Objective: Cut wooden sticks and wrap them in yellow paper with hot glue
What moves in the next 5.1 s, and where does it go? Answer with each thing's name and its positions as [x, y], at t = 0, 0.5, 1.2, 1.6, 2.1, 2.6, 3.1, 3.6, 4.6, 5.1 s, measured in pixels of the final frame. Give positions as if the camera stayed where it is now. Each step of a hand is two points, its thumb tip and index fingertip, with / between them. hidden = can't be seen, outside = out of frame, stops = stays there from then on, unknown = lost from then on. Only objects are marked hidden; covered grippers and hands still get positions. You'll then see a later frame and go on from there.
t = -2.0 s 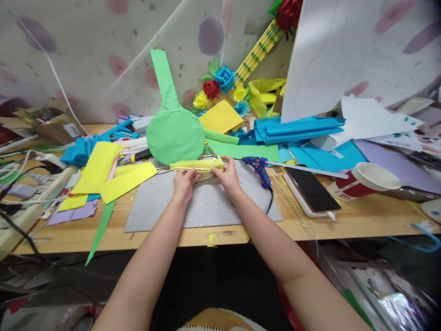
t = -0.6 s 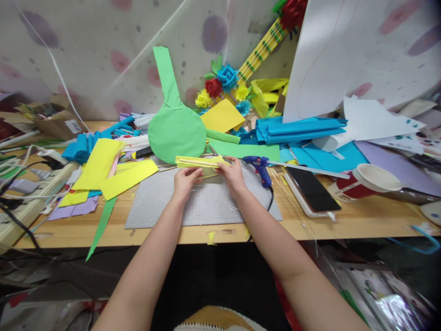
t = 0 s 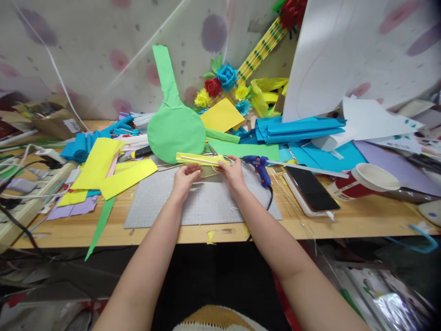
folded yellow paper sheet: [202, 162] [199, 164] [195, 164] [197, 165] [197, 165] [197, 165] [198, 165] [198, 165] [209, 170] [209, 169]
left hand: [202, 170]/[198, 167] [206, 171]/[202, 167] [198, 167]/[197, 163] [197, 168]/[196, 165] [195, 165]/[194, 165] [193, 164]/[192, 165] [193, 163]/[193, 165] [192, 164]/[193, 164] [200, 168]/[202, 165] [200, 168]/[200, 166]
right hand: [219, 161]/[230, 157] [214, 164]/[224, 159] [207, 170]/[216, 157] [208, 170]/[216, 160] [208, 170]/[215, 160] [207, 171]/[213, 162] [208, 170]/[214, 162] [211, 168]/[216, 160] [216, 162]/[216, 165] [218, 160]/[219, 169]

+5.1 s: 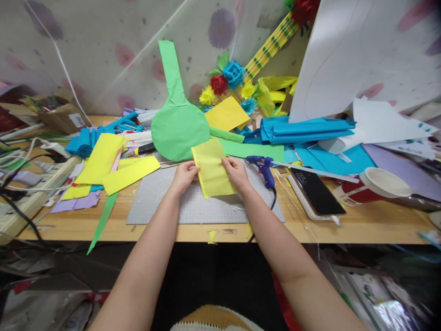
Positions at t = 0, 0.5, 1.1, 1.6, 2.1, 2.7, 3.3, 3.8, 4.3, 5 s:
folded yellow paper sheet: [212, 168] [214, 169] [214, 168] [202, 163] [201, 164] [201, 162] stops
blue hot glue gun: [263, 165] [263, 165] [263, 165] [263, 165] [263, 164] [250, 164] [238, 167] [237, 168] [250, 162] [256, 160]
left hand: [203, 167]/[203, 165] [202, 166]/[202, 163] [199, 162]/[200, 163] [192, 163]/[188, 161] [192, 165]/[187, 162] [186, 161]/[185, 160] [212, 172]/[209, 172] [212, 172]/[209, 173] [161, 159]/[160, 162] [168, 158]/[166, 158]
right hand: [222, 159]/[222, 168] [222, 159]/[222, 167] [225, 158]/[224, 165] [227, 169]/[229, 170] [256, 173]/[263, 173] [245, 169]/[246, 176] [235, 173]/[235, 179] [235, 174]/[235, 180] [245, 167]/[244, 174] [250, 163]/[249, 169]

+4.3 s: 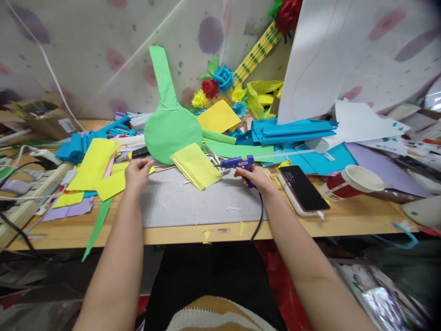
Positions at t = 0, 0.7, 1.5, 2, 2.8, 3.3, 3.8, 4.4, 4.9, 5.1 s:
folded yellow paper sheet: [196, 165] [196, 165] [193, 166] [178, 162] [191, 164] [192, 165] [199, 164] [201, 164] stops
blue hot glue gun: [241, 164] [247, 162] [218, 162] [215, 155] [231, 157] [232, 158] [238, 155] [235, 152] [211, 171] [210, 171]
left hand: [156, 163]/[154, 166] [163, 162]/[160, 162] [180, 170]/[182, 168] [175, 163]/[171, 166] [188, 167]/[183, 167] [188, 166]/[184, 167] [183, 167]/[185, 168] [187, 171]/[186, 173] [188, 171]/[189, 171] [188, 171]/[189, 171]
right hand: [237, 169]/[236, 175] [242, 165]/[241, 170] [215, 169]/[219, 174] [206, 169]/[209, 165] [215, 163]/[225, 160] [215, 166]/[225, 162] [223, 166]/[232, 161] [226, 157]/[227, 165] [206, 178]/[207, 176] [204, 177]/[206, 175]

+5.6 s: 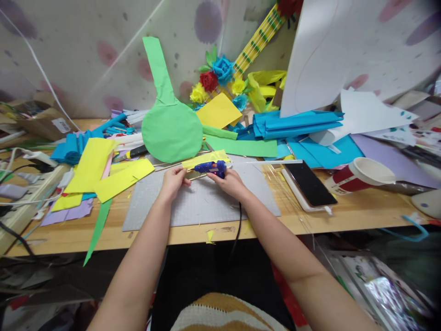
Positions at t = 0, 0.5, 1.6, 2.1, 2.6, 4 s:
blue hot glue gun: [214, 168] [219, 167] [227, 164] [230, 162] [232, 161] [239, 160]
left hand: [188, 170]/[190, 170] [188, 170]/[189, 170] [183, 169]/[185, 168] [181, 169]/[183, 168] [178, 169]/[179, 168] [175, 169]/[178, 169]
right hand: [208, 174]/[209, 171] [214, 173]/[215, 170] [221, 169]/[223, 169] [224, 168]/[227, 172] [225, 166]/[229, 171] [232, 165]/[236, 166]

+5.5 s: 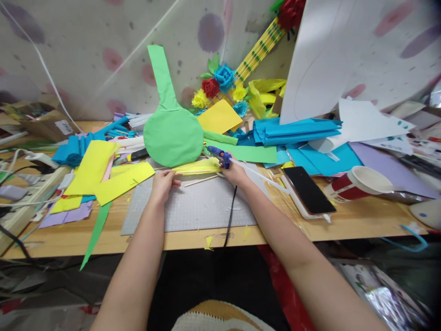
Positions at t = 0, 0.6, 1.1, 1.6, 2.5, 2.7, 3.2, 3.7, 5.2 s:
blue hot glue gun: [221, 156] [228, 156] [221, 157] [223, 158] [256, 158] [259, 166] [256, 166] stops
left hand: [176, 173]/[178, 172] [176, 174]/[179, 173] [176, 174]/[178, 173] [178, 169]/[178, 172] [177, 167]/[175, 170] [176, 168]/[176, 169] [176, 167]/[175, 168] [176, 167]/[175, 168] [193, 171]/[192, 169]
right hand: [222, 169]/[219, 158] [223, 170]/[222, 162] [221, 170]/[220, 161] [222, 172]/[222, 162] [245, 165]/[248, 167] [250, 169]/[255, 171] [244, 180]/[254, 184] [218, 173]/[216, 171] [214, 175]/[216, 176]

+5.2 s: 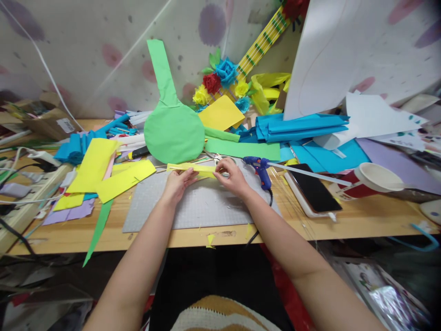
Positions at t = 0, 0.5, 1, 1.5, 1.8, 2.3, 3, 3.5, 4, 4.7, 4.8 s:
folded yellow paper sheet: [195, 171] [195, 172] [196, 166] [201, 166] [199, 166] [198, 166] [201, 166] [204, 165] stops
left hand: [194, 169]/[193, 166] [197, 170]/[193, 166] [198, 166]/[192, 163] [207, 171]/[201, 166] [203, 170]/[197, 165] [203, 170]/[196, 165] [206, 171]/[202, 165] [202, 168]/[201, 166] [198, 166]/[198, 166] [196, 167]/[195, 166] [195, 167]/[194, 166]
right hand: [215, 173]/[217, 173] [217, 171]/[219, 172] [211, 167]/[224, 155] [215, 166]/[229, 153] [223, 160]/[235, 152] [222, 160]/[232, 153] [211, 170]/[225, 154] [214, 168]/[228, 155] stops

